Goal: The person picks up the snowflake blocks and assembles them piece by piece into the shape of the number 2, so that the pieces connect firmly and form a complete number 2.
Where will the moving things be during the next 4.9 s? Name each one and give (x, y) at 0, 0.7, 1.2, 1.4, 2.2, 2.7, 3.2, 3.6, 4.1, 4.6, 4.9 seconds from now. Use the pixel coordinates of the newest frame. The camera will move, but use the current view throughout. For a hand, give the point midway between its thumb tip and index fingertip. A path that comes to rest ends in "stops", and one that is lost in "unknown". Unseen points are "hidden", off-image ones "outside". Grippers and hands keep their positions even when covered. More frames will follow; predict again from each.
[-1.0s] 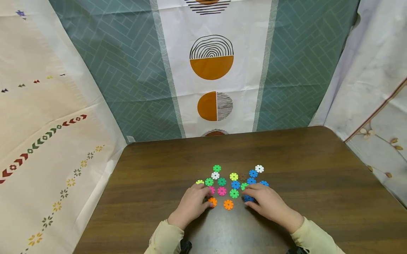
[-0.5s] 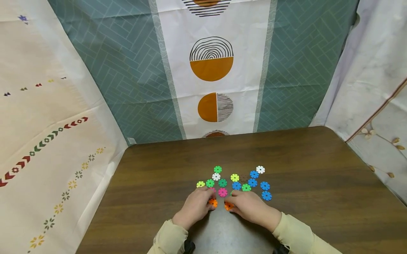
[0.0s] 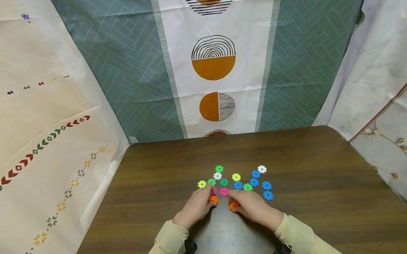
orange snowflake block: (214, 200) (220, 197) (225, 201) (226, 202) (215, 197) (214, 198) (214, 197) (217, 199) (215, 200) stops
orange snowflake block: (234, 205) (232, 198) (231, 201) (231, 203) (220, 196) (220, 197) (220, 196) (223, 199) (221, 199) stops
left hand: (214, 201) (220, 203) (222, 205) (223, 205) (219, 198) (217, 198) (218, 199) (220, 203) (225, 200) (223, 201) (222, 202)
right hand: (230, 207) (230, 198) (229, 203) (229, 203) (223, 193) (225, 196) stops

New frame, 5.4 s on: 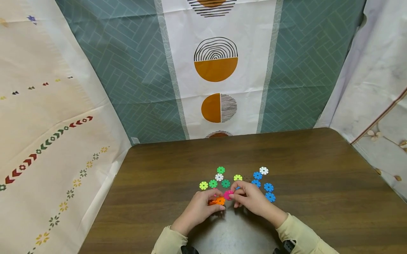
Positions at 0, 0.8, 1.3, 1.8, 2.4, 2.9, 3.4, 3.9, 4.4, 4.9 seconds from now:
pink snowflake block: (228, 195) (227, 196) (227, 196) (222, 195) (221, 196) (220, 192) (221, 193) (223, 193) (225, 194) (218, 194)
dark green snowflake block: (226, 183) (226, 183) (226, 183) (226, 183) (226, 184) (229, 187) (232, 191) (233, 193) (232, 195) (228, 195)
left hand: (223, 204) (224, 204) (225, 203) (219, 200) (219, 201) (218, 198) (220, 194) (221, 194) stops
right hand: (229, 196) (227, 200) (227, 199) (227, 191) (222, 185) (228, 188) (232, 193) (234, 197) (231, 198) (226, 197)

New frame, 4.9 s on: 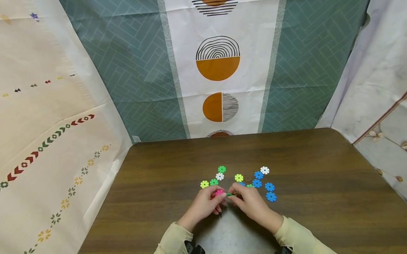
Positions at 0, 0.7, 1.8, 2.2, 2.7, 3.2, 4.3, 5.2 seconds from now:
orange snowflake block: hidden hidden hidden hidden (210, 214) (210, 215) (217, 219) (214, 227)
pink snowflake block: (219, 193) (209, 188) (215, 192) (218, 195) (214, 195) (212, 196) hidden (215, 211)
dark green snowflake block: (229, 194) (219, 188) (225, 192) (226, 195) (222, 193) hidden hidden hidden
pink snowflake block: hidden (226, 195) (233, 191) (233, 195) (229, 191) (225, 190) (228, 192) (219, 192)
green snowflake block: (241, 198) (241, 198) (241, 198) (241, 198) (241, 198) (244, 198) (235, 191) (228, 193)
left hand: (224, 194) (215, 191) (220, 193) (223, 196) (225, 194) (222, 189) (227, 191) (223, 194)
right hand: (227, 196) (229, 197) (231, 192) (229, 195) (234, 193) (240, 199) (235, 193) (238, 188)

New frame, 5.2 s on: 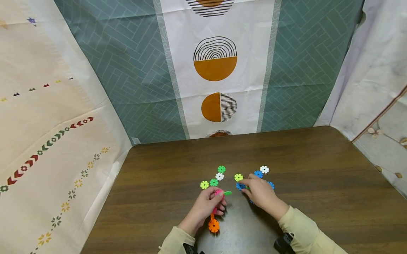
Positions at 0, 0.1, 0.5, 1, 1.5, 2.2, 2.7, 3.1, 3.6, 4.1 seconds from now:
orange snowflake block: (212, 218) (212, 218) (213, 219) (213, 219) (213, 218) (214, 221) (213, 227) stops
pink snowflake block: (215, 211) (215, 211) (215, 212) (215, 212) (214, 211) (214, 214) (210, 219) stops
pink snowflake block: (218, 192) (218, 192) (219, 193) (219, 193) (218, 193) (219, 196) (212, 199) (208, 195) stops
blue snowflake block: (240, 186) (240, 186) (242, 190) (243, 191) (237, 190) (233, 196) (226, 195) (222, 191) stops
green snowflake block: (214, 183) (214, 183) (214, 183) (214, 183) (214, 183) (214, 183) (214, 183) (214, 183) (233, 194) (232, 188)
right hand: (238, 188) (239, 189) (240, 192) (241, 192) (234, 190) (228, 196) (228, 186) (228, 193) (230, 195) (232, 192)

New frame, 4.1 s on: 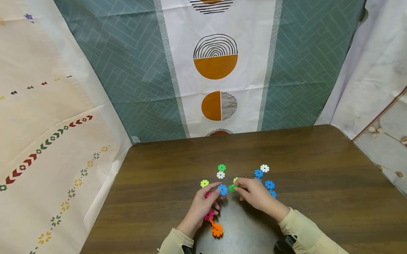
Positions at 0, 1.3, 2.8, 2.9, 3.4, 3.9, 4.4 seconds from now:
orange snowflake block: (218, 230) (220, 231) (224, 231) (223, 232) (226, 232) stops
orange snowflake block: (212, 223) (216, 227) (217, 226) (216, 227) (219, 227) stops
pink snowflake block: (209, 215) (210, 219) (210, 222) (209, 222) (212, 223) stops
pink snowflake block: (209, 195) hidden (208, 207) (208, 207) (212, 208) stops
blue snowflake block: (223, 190) (220, 191) (211, 190) (211, 190) (214, 189) stops
green snowflake block: (233, 188) (228, 192) (219, 188) (220, 190) (224, 189) stops
yellow snowflake block: (204, 183) (204, 183) (235, 192) stops
right hand: (232, 191) (228, 180) (230, 191) (230, 189) stops

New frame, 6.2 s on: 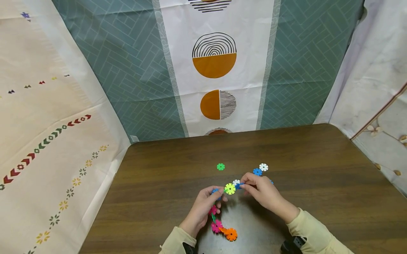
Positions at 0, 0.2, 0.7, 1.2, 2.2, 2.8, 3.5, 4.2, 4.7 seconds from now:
blue snowflake block: (239, 186) (239, 187) (238, 190) (234, 184) (232, 186) (233, 186) (235, 193) (230, 187) (230, 187)
white snowflake block: (237, 183) (237, 183) (237, 183) (237, 183) (242, 191) (242, 185) (242, 191) (236, 185) (236, 185)
right hand: (239, 187) (239, 188) (238, 191) (235, 183) (239, 192) (240, 184) (238, 189) (248, 188) (245, 184)

